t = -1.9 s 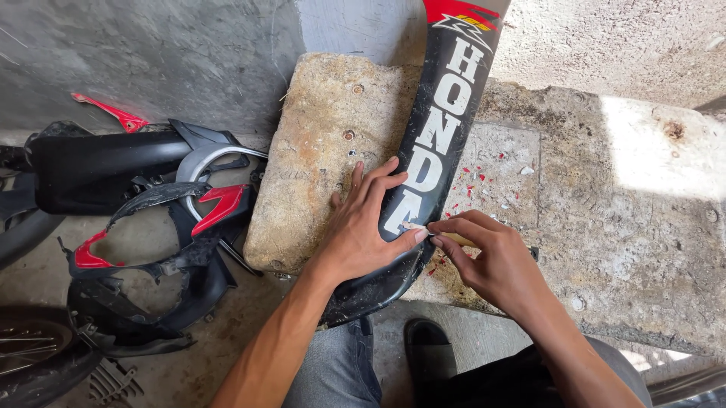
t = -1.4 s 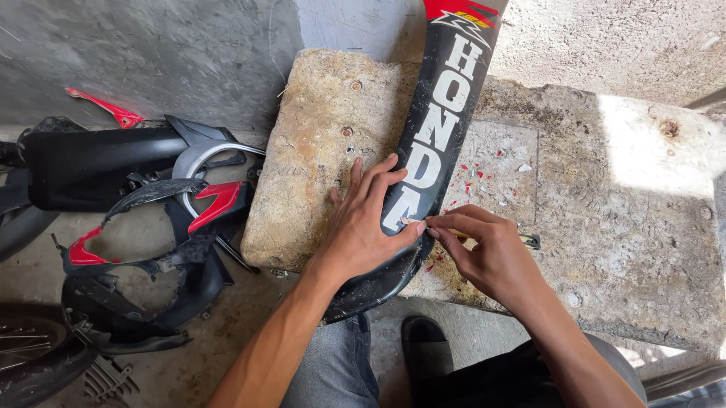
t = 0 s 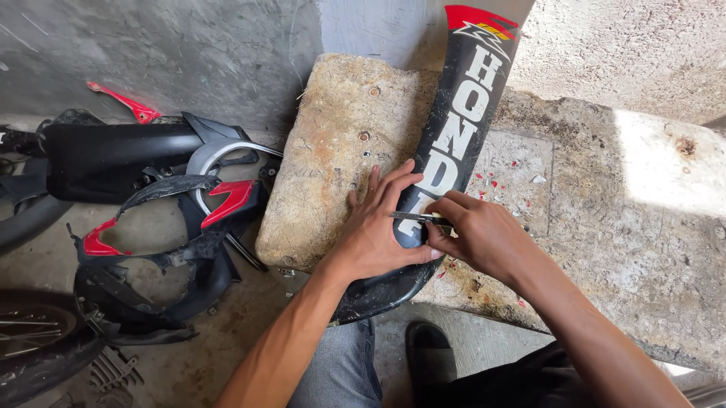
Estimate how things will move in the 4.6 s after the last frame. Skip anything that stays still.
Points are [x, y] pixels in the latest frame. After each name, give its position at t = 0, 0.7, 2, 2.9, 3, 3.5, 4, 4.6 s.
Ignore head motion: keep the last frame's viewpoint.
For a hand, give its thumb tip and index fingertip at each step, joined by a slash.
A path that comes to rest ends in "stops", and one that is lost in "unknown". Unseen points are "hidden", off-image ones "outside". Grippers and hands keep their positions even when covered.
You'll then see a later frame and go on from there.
small yellow-handled utility knife: [434, 220] [480, 195] [481, 191] [455, 238] stops
left hand: [436, 254]/[420, 178] [441, 251]/[420, 177] [426, 227]/[430, 203] [437, 245]/[409, 166] [434, 245]/[409, 168] [434, 240]/[410, 168] [431, 235]/[409, 167] [430, 231]/[407, 162]
right hand: [435, 229]/[436, 219] [449, 200]/[456, 195] [479, 199]/[478, 189] [452, 247]/[446, 238] [453, 244]/[447, 239] [448, 246]/[442, 239] [448, 240]/[440, 234] [448, 235]/[441, 231]

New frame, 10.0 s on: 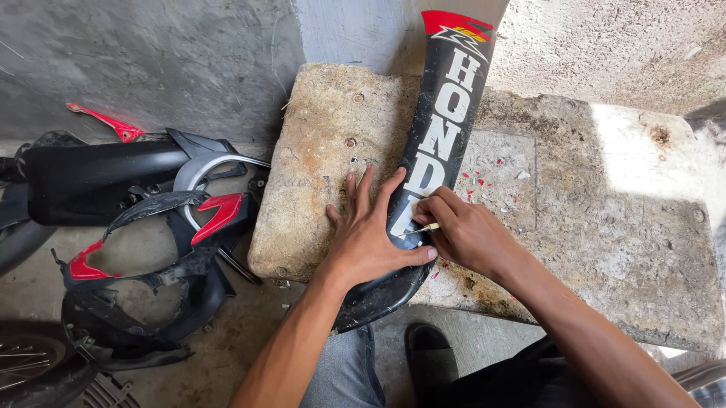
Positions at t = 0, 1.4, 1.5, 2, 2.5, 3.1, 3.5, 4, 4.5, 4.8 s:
small yellow-handled utility knife: [432, 227] [431, 230] [458, 202] [477, 194] [475, 192] [479, 190] [477, 190] [464, 198] stops
left hand: [439, 255]/[399, 170] [434, 258]/[398, 170] [438, 257]/[400, 173] [416, 217]/[412, 218] [415, 211]/[406, 210] [417, 205]/[408, 205] [416, 203]/[409, 205] [425, 219]/[423, 204] [420, 203]/[411, 203] [428, 225]/[426, 206]
right hand: [435, 225]/[426, 214] [429, 213]/[425, 211] [445, 192]/[437, 194] [440, 206]/[447, 188] [441, 207]/[449, 184] [444, 206]/[452, 184] [442, 205]/[450, 184] [460, 197]/[444, 164] [453, 195]/[437, 160] [455, 196]/[439, 164]

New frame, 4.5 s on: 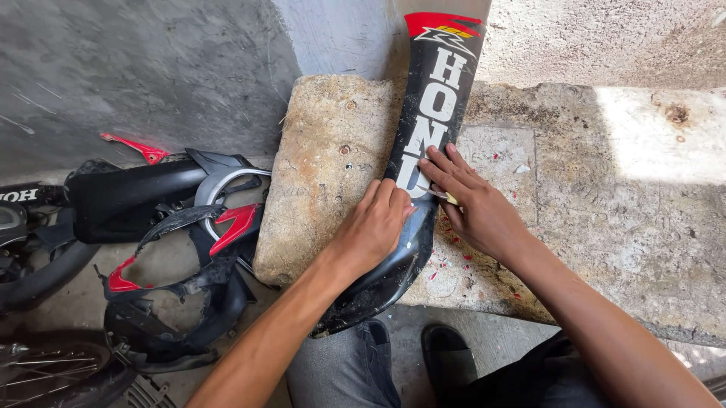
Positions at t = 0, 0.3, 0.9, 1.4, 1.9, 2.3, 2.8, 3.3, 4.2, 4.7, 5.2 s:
small white sticker scrap: hidden hidden hidden hidden hidden hidden hidden [396, 202] [368, 191] [363, 200] hidden
left hand: [408, 205]/[400, 206] [414, 225]/[412, 207] [403, 208]/[401, 212] [406, 205]/[400, 206] [405, 201]/[397, 204] [408, 214]/[405, 205] [402, 202]/[402, 201] [399, 201]/[395, 205] [380, 190]/[378, 188] [352, 189]/[356, 178] [398, 198]/[398, 200]

